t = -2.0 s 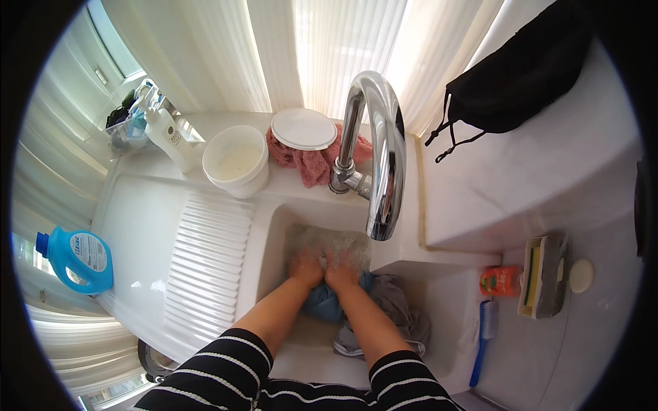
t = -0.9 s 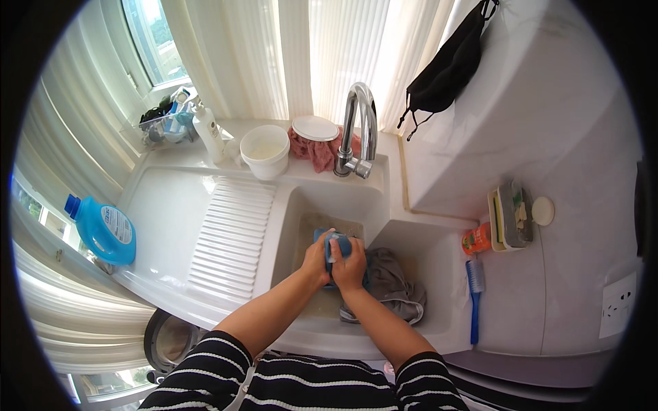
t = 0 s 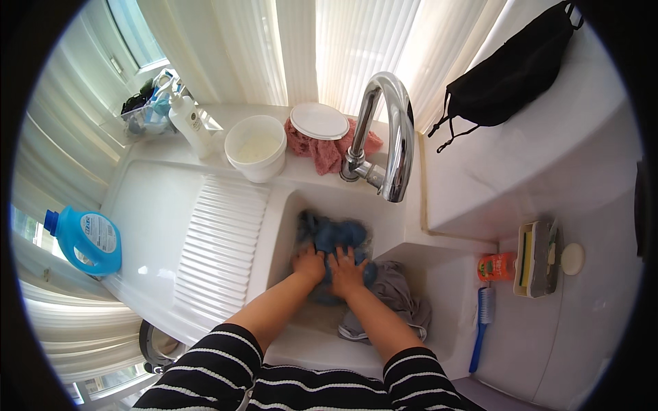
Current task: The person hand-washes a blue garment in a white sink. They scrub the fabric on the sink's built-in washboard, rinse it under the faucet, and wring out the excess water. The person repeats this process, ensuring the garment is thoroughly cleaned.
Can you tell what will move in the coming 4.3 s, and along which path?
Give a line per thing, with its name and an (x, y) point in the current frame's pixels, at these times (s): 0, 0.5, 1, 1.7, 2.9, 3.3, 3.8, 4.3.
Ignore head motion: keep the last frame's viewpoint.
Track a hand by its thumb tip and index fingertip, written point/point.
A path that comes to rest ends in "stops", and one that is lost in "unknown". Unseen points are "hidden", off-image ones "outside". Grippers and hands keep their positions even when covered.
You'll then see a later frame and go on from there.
blue garment: (335, 250) (324, 263) (345, 258) (353, 292) (343, 267) (339, 272) (250, 259) (263, 277)
left hand: (320, 263)/(319, 252) (313, 233)/(336, 251) (319, 239)/(325, 236) (347, 279)/(370, 284) (333, 265)/(330, 253) (334, 274)/(335, 256) (236, 233)/(234, 236) (267, 308)/(267, 264)
right hand: (326, 290)/(331, 255) (336, 270)/(334, 252) (386, 256)/(382, 238) (384, 277)/(350, 265) (355, 247)/(340, 239) (351, 252)/(335, 243) (245, 275)/(264, 220) (245, 316)/(259, 270)

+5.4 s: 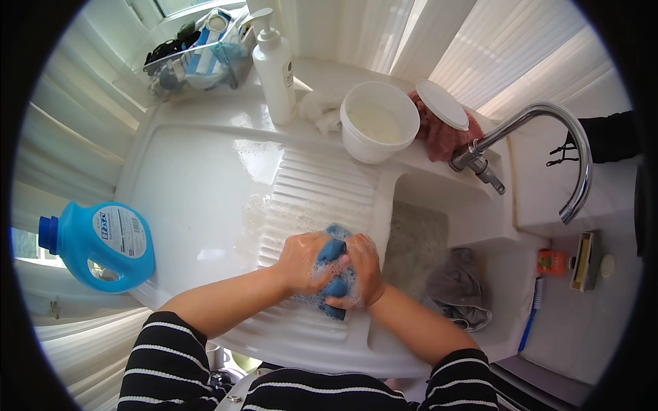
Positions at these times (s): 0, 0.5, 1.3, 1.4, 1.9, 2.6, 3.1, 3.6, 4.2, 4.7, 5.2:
blue garment: (332, 269) (333, 263) (314, 286) (315, 283) (315, 279) (304, 304) (322, 254) (317, 287) (329, 246) (325, 267) (322, 250)
left hand: (345, 261)/(337, 253) (322, 283)/(331, 248) (321, 279)/(311, 268) (319, 273)/(309, 266) (319, 249)/(310, 250) (309, 283)/(306, 261) (321, 234)/(310, 231) (321, 234)/(313, 236) (335, 207)/(323, 207) (336, 214)/(326, 216) (328, 264)/(316, 256)
right hand: (320, 297)/(339, 247) (331, 293)/(358, 208) (308, 293)/(323, 279) (306, 293)/(323, 276) (305, 280)/(324, 258) (308, 296)/(308, 279) (313, 269)/(318, 249) (313, 264)/(326, 237) (320, 231)/(333, 209) (319, 243)/(333, 214) (311, 284)/(321, 257)

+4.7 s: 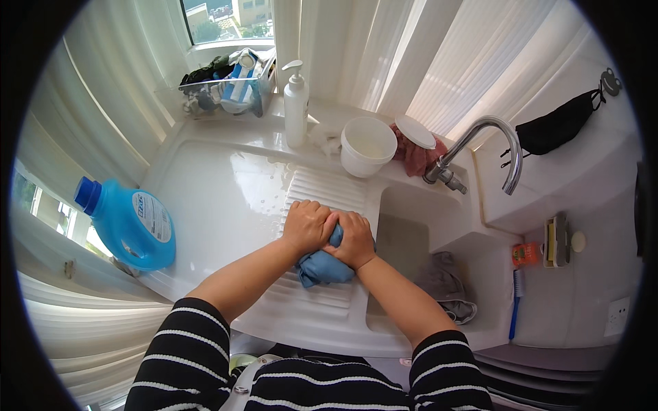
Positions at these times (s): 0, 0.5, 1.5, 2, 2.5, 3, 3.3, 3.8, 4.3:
blue garment: (326, 260) (323, 245) (319, 277) (317, 264) (323, 257) (326, 243) (327, 236) (325, 251) (322, 272)
left hand: (334, 217)/(326, 219) (329, 255)/(319, 250) (320, 260)/(312, 258) (323, 276)/(317, 251) (326, 265)/(314, 253) (326, 238)/(318, 222) (329, 224)/(321, 225) (330, 248)/(320, 245) (327, 278)/(315, 264)
right hand: (320, 241)/(332, 216) (314, 276)/(323, 250) (317, 276)/(326, 264) (329, 287)/(333, 252) (324, 283)/(336, 259) (322, 261)/(333, 228) (327, 243)/(337, 229) (325, 259)/(329, 239) (316, 291)/(322, 268)

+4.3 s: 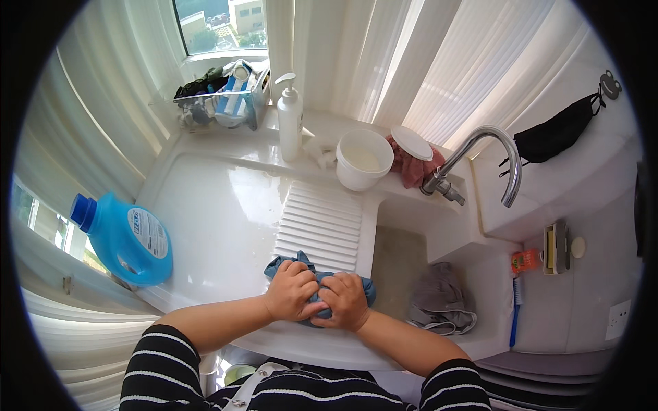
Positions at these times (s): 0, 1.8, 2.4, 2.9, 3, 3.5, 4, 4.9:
blue garment: (320, 287) (318, 211) (328, 257) (321, 276) (322, 240) (326, 277) (317, 268) (325, 240)
left hand: (325, 293)/(313, 279) (324, 204)/(315, 194) (330, 238)/(319, 238) (324, 258)/(313, 254) (328, 209)/(315, 203) (331, 264)/(316, 254) (323, 281)/(308, 280) (327, 238)/(311, 238)
right hand: (314, 306)/(319, 283) (314, 232)/(326, 210) (320, 264)/(329, 244) (315, 271)/(322, 251) (319, 234)/(332, 217) (319, 283)/(329, 255) (315, 298)/(317, 269) (326, 254)/(342, 222)

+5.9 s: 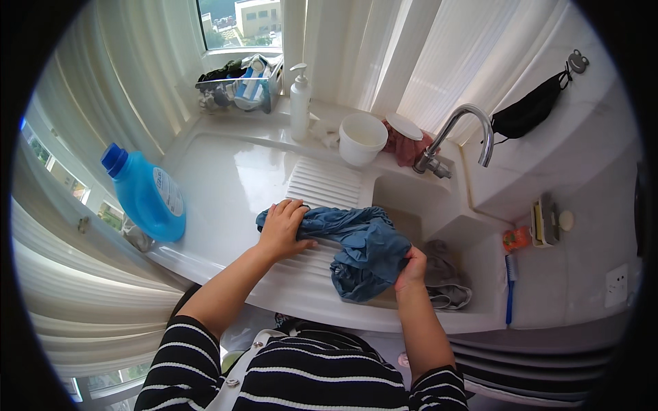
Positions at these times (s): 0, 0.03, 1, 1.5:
blue garment: (355, 244) (361, 244) (286, 227) (283, 243)
left hand: (314, 237)/(306, 208) (312, 237)/(305, 210) (246, 209)/(274, 211) (214, 229)/(237, 231)
right hand: (403, 248)/(397, 240) (409, 247)/(402, 239) (344, 226)/(346, 203) (368, 267)/(359, 264)

